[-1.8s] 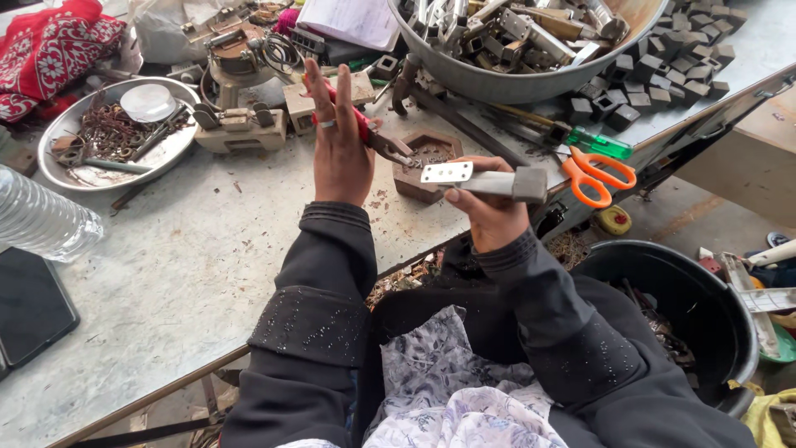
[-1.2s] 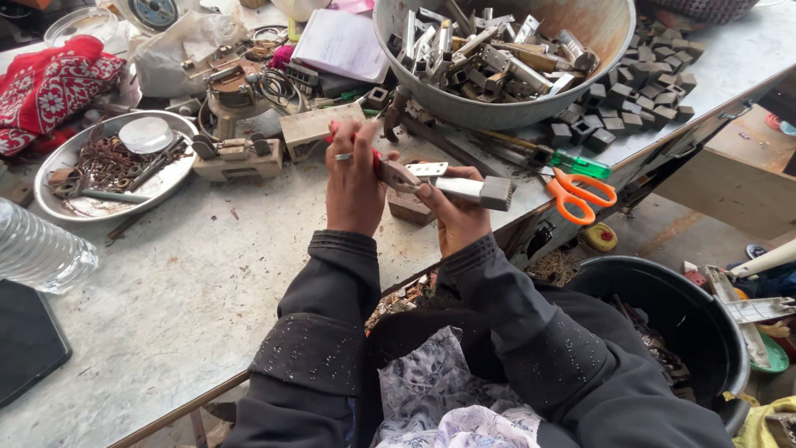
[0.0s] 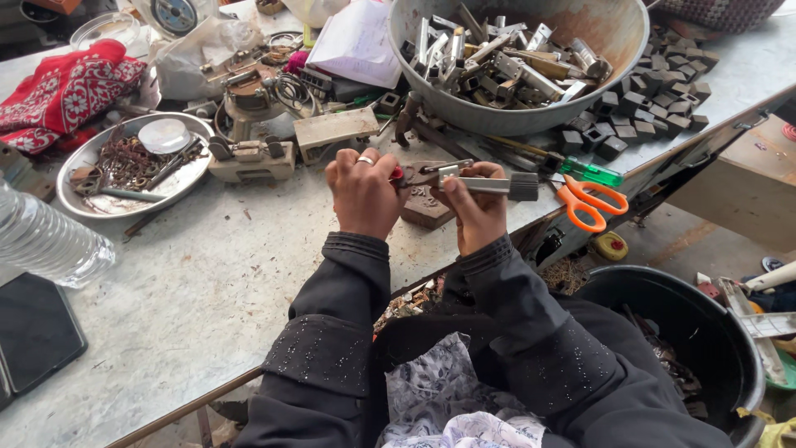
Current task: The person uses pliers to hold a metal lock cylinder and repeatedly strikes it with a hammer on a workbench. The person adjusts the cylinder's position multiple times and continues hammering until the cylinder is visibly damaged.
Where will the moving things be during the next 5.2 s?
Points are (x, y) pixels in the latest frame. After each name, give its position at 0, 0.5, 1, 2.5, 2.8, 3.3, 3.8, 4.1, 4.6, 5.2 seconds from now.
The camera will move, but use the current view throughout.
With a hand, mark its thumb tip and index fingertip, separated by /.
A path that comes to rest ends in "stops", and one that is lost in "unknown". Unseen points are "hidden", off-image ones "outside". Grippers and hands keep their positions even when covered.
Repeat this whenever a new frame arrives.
red-handled pliers: (404, 175) (411, 186) (411, 180) (358, 176) (364, 185) (356, 176) (344, 174) (341, 169) (348, 173) (341, 168)
metal lock cylinder with dark knob: (489, 184) (490, 186) (507, 169) (432, 161) (439, 183) (434, 175) (421, 172) (417, 168) (423, 175) (414, 168)
metal-handled hammer: (443, 141) (443, 141) (443, 141) (443, 141) (454, 148) (480, 163) (690, 151) (505, 164) (489, 161) (479, 177)
left hand: (402, 176)/(393, 169) (410, 191)/(399, 180) (415, 196)/(396, 168) (363, 181)/(337, 174) (361, 188)/(344, 179) (347, 183)/(325, 177) (336, 181)/(313, 174) (332, 180)/(313, 167) stops
right hand: (448, 183)/(468, 170) (436, 191)/(453, 162) (452, 174)/(466, 144) (545, 210)/(547, 184) (482, 191)/(468, 150) (505, 212)/(507, 172) (621, 204)/(636, 191) (543, 224)/(537, 185) (538, 245)/(527, 194) (506, 240)/(506, 194)

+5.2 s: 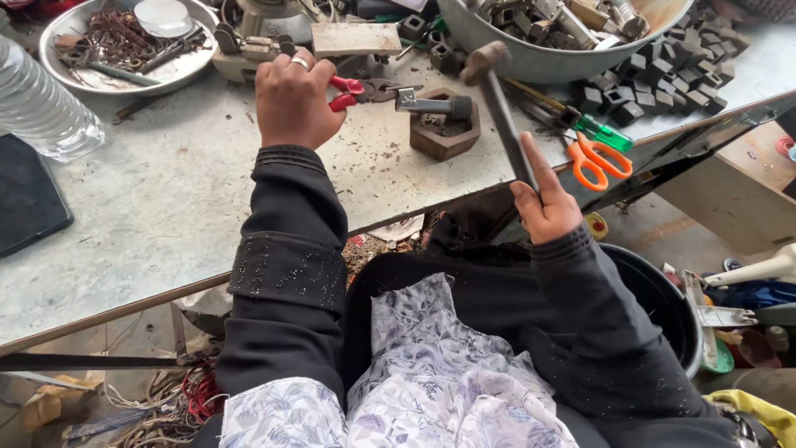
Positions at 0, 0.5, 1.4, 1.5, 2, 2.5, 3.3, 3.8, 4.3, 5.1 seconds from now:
red-handled pliers: (356, 91) (359, 91) (356, 85) (358, 93) (354, 94) (355, 95) (348, 92) (361, 94) (526, 295) (533, 386)
metal lock cylinder with dark knob: (433, 105) (433, 101) (441, 92) (438, 100) (437, 101) (445, 99) (445, 81) (460, 76) (636, 248) (621, 321)
metal-handled hammer: (502, 118) (475, 133) (476, 110) (458, 109) (463, 101) (511, 112) (506, 107) (530, 148) stops
left hand: (343, 99)/(327, 83) (344, 98)/(329, 86) (341, 97)/(328, 86) (341, 92)/(327, 84) (347, 99)/(328, 89) (343, 107)/(325, 94) (338, 106)/(322, 91) (354, 110)/(341, 94) (537, 322)/(523, 308) (536, 417)/(530, 408)
right hand: (514, 193)/(525, 144) (485, 201)/(475, 162) (483, 174)/(479, 124) (484, 179)/(485, 127) (499, 192)/(501, 149) (524, 187)/(536, 146) (518, 160)/(514, 130) (558, 242)/(585, 194) outside (736, 328)/(656, 292)

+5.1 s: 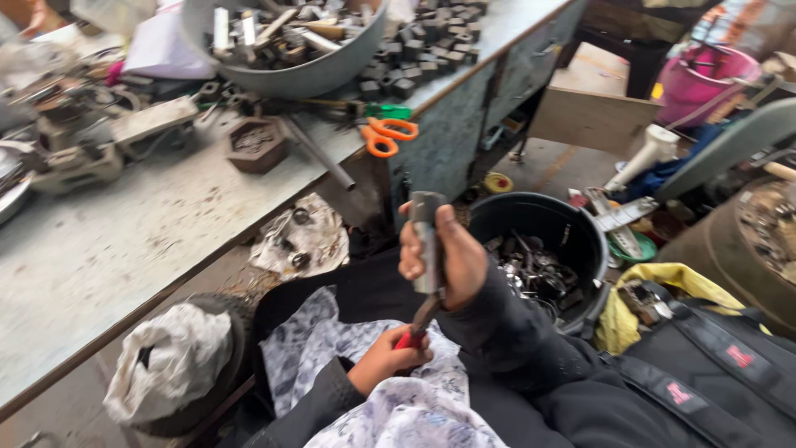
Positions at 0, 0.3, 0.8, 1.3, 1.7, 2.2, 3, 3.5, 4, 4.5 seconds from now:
red-handled pliers: (415, 330) (404, 335) (401, 332) (401, 331) (410, 320) (402, 334) (383, 324) (315, 308) (140, 244) (176, 189)
metal lock cylinder with dark knob: (427, 243) (411, 250) (404, 251) (417, 240) (432, 232) (394, 256) (394, 256) (305, 240) (172, 181) (230, 153)
left hand: (425, 354)/(421, 349) (418, 354)/(416, 345) (411, 336)/(422, 331) (417, 339)/(424, 327) (423, 340)/(429, 320) (412, 336)/(421, 327) (410, 341)/(396, 333) (350, 314)/(333, 315) (152, 249)/(135, 245) (170, 194)/(169, 193)
right hand: (454, 206)/(406, 207) (439, 214)/(391, 218) (416, 219)/(382, 226) (452, 203)/(414, 206) (462, 198)/(421, 200) (409, 224)/(377, 228) (422, 224)/(384, 218) (381, 244)/(356, 215) (247, 222)/(241, 170) (270, 200)/(266, 164)

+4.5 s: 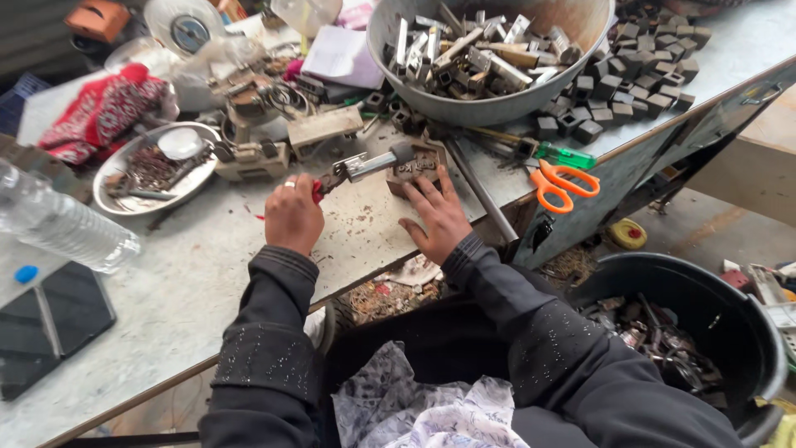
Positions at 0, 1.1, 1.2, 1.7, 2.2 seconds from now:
metal lock cylinder with dark knob: (374, 163) (388, 177) (385, 173) (378, 172) (377, 174)
metal-handled hammer: (473, 180) (469, 176) (471, 171) (497, 181) (501, 210)
right hand: (404, 221)/(409, 183) (486, 210)/(489, 182) (490, 212)/(492, 186) (514, 224)/(511, 208) (506, 252)/(499, 249)

